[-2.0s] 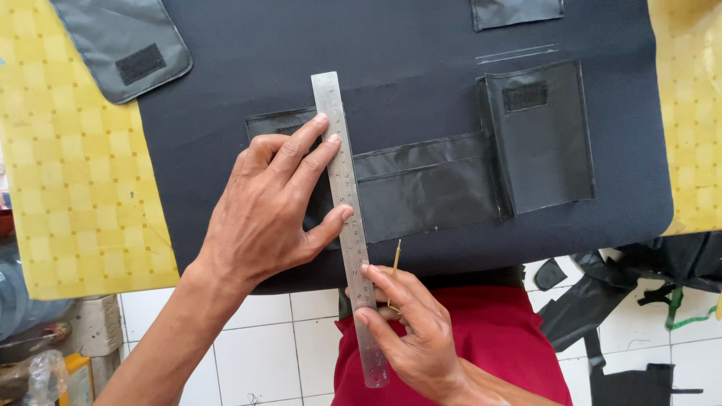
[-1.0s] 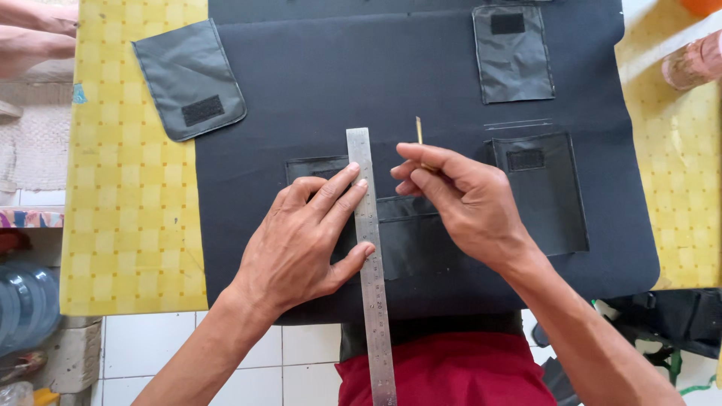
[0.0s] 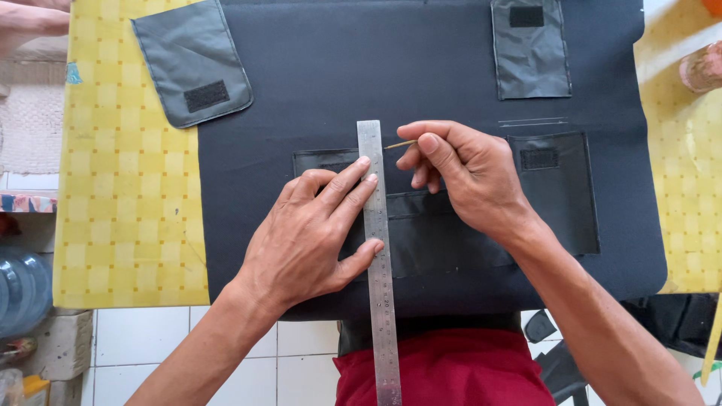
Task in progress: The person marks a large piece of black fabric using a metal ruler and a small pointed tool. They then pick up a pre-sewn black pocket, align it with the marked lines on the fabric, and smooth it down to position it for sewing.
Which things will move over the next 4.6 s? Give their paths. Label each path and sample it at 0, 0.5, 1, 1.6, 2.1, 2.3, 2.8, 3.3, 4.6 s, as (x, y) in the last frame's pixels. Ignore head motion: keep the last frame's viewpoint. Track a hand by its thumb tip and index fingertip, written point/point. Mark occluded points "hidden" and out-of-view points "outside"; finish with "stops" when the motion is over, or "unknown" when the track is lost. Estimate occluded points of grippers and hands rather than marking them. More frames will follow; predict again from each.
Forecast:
metal ruler: (379, 268) (378, 269) (378, 267) (379, 268) (381, 267) (381, 270) (501, 188) (441, 177) (441, 177)
small brass pointed tool: (411, 142) (405, 133) (410, 142) (411, 185) (431, 323) (416, 345) (537, 283) (409, 260) (385, 266)
left hand: (380, 244)/(372, 176) (378, 243)/(371, 175) (377, 243)/(370, 175) (376, 245)/(371, 177) (373, 252)/(367, 188) (366, 252)/(370, 194) (340, 243)/(346, 233) (347, 239)/(347, 243) (313, 276)/(282, 238)
right hand: (423, 137)/(400, 134) (398, 130)/(387, 121) (394, 144)/(386, 143) (394, 186)/(388, 182) (414, 320)/(408, 312) (377, 370)/(400, 352) (501, 286)/(512, 275) (396, 275)/(388, 271) (380, 276)/(372, 276)

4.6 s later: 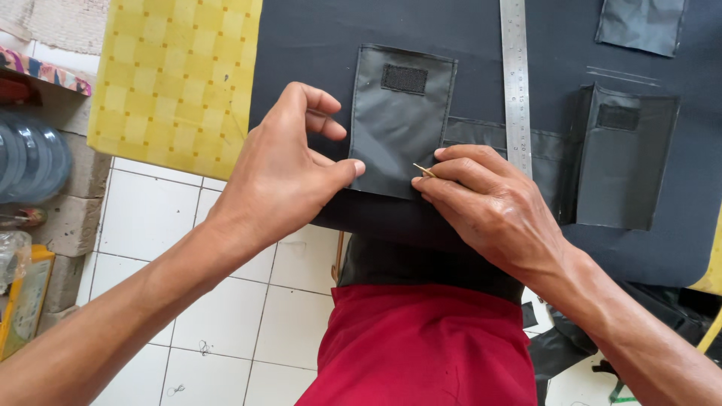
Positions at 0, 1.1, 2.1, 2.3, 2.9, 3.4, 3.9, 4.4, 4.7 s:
metal ruler: (517, 101) (517, 101) (517, 101) (517, 101) (517, 101) (508, 105) (613, 187) (474, 206) (464, 208)
small brass pointed tool: (434, 176) (431, 178) (428, 177) (430, 175) (543, 150) (567, 149) (710, 223) (555, 201) (542, 195)
left hand: (360, 167)/(334, 121) (353, 177)/(344, 165) (356, 183)/(368, 192) (361, 178)/(363, 196) (368, 171)/(401, 190) (374, 166)/(409, 188) (334, 161)/(386, 172) (317, 160)/(378, 166) (322, 161)/(376, 170)
right hand: (427, 186)/(418, 184) (423, 187)/(415, 183) (420, 189)/(414, 185) (418, 190)/(415, 185) (478, 188)/(516, 144) (521, 171)/(548, 133) (662, 237)/(679, 215) (517, 220)/(527, 211) (504, 216)/(515, 208)

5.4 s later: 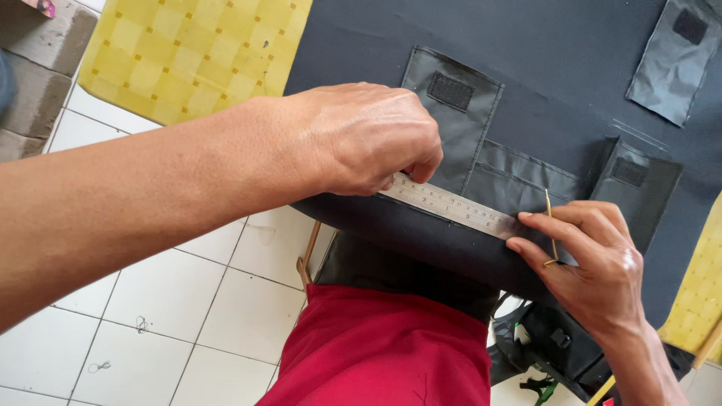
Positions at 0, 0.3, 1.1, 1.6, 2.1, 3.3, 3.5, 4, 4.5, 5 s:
metal ruler: (479, 218) (482, 219) (477, 218) (479, 220) (478, 217) (469, 221) (467, 222) (460, 220) (465, 213) (475, 243)
small brass pointed tool: (552, 228) (546, 229) (547, 230) (570, 214) (488, 238) (440, 222) (419, 216) (407, 211) (515, 198) (527, 235)
left hand: (376, 159)/(408, 179) (376, 164)/(409, 180) (386, 181)/(407, 180) (381, 177)/(407, 177) (384, 181)/(404, 181) (382, 175)/(403, 182) (370, 166)/(398, 188) (370, 175)/(378, 185) (375, 163)/(405, 182) (439, 198)/(411, 171)
right hand: (511, 236)/(526, 215) (509, 243)/(521, 218) (510, 240)/(524, 218) (525, 247)/(558, 193) (481, 241)/(470, 236) (423, 220)/(414, 216) (402, 213)/(392, 208) (393, 210)/(380, 205) (481, 229)/(491, 196) (516, 267)/(507, 263)

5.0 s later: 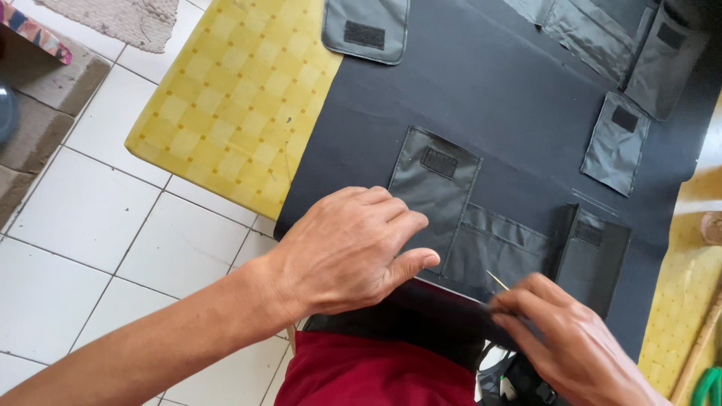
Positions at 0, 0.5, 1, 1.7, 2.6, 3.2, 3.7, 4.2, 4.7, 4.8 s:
metal ruler: (463, 295) (576, 213) (553, 195) (553, 195) (553, 195) (553, 195) (553, 195) (553, 195) (573, 204) (577, 194)
small brass pointed tool: (508, 290) (606, 205) (499, 180) (483, 179) (496, 178) (491, 171) (494, 181) (629, 191) (602, 206) (609, 204)
left hand: (436, 259)/(411, 233) (388, 232)/(393, 253) (399, 230)/(421, 229) (407, 230)/(433, 211) (401, 247)/(440, 174) (411, 235)/(430, 189) (453, 247)/(457, 211) (480, 273)/(461, 220) (494, 291)/(458, 217) (494, 291)/(456, 219)
right hand: (499, 319)/(491, 315) (577, 215)/(580, 196) (519, 193)/(484, 175) (495, 195)/(472, 177) (475, 202)/(485, 175) (469, 202)/(479, 173) (473, 212)/(481, 183) (558, 222)/(602, 186) (567, 214)/(580, 206) (578, 211)/(586, 203)

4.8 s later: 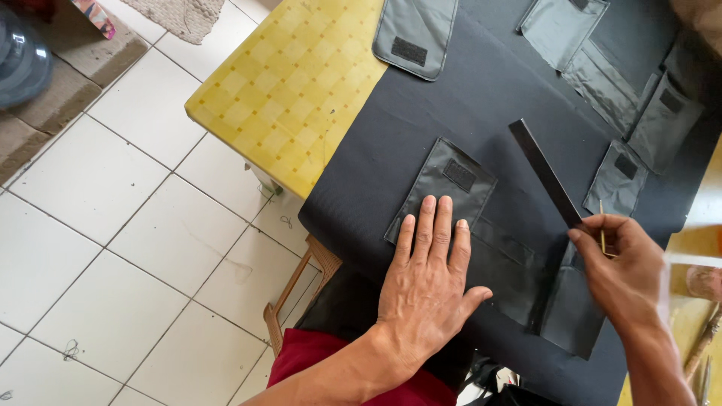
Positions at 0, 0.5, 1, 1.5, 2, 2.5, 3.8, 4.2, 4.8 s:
metal ruler: (573, 220) (485, 152) (430, 172) (431, 174) (431, 176) (432, 177) stops
small brass pointed tool: (602, 229) (461, 129) (421, 142) (455, 121) (454, 120) (480, 92) (418, 191) (418, 191) (443, 159)
right hand: (574, 232)/(581, 226) (473, 149)/(460, 162) (425, 163)/(412, 159) (459, 134)/(439, 127) (454, 139)/(438, 127) (497, 123)/(463, 89) (411, 200)/(404, 202) (411, 197)/(411, 204) (430, 166)/(427, 171)

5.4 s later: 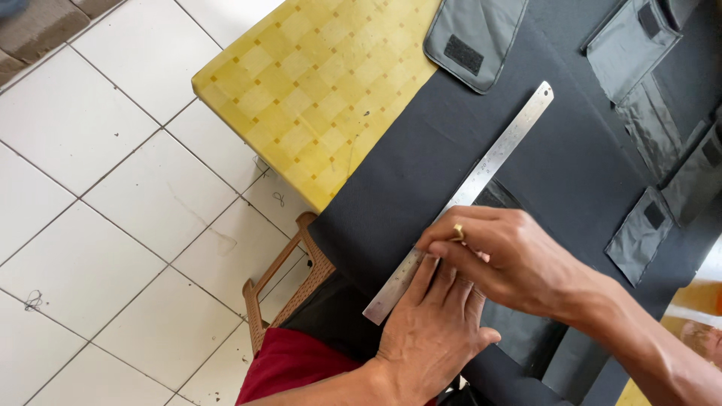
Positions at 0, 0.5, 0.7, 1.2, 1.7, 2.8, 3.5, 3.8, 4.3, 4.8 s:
metal ruler: (461, 200) (466, 188) (510, 154) (606, 145) (657, 190) outside stops
small brass pointed tool: (446, 239) (523, 143) (582, 162) (653, 207) (641, 272) outside (675, 386) stops
wide black pocket with velcro patch: (469, 231) (469, 231) (469, 231) (500, 281) (474, 298) (437, 137) stops
left hand: (496, 335)/(478, 260) (502, 337)/(489, 256) (503, 337)/(491, 256) (504, 386)/(521, 319) (461, 357)/(475, 350) (337, 311)/(331, 286) (397, 335)/(393, 298) (398, 334)/(392, 299) outside (604, 249)/(626, 199)
right hand: (435, 246)/(428, 251) (508, 175)/(501, 151) (567, 183)/(561, 168) (631, 213)/(639, 196) (604, 282)/(632, 257) (693, 392)/outside (671, 398)/(684, 383) (670, 398)/(681, 382) outside outside

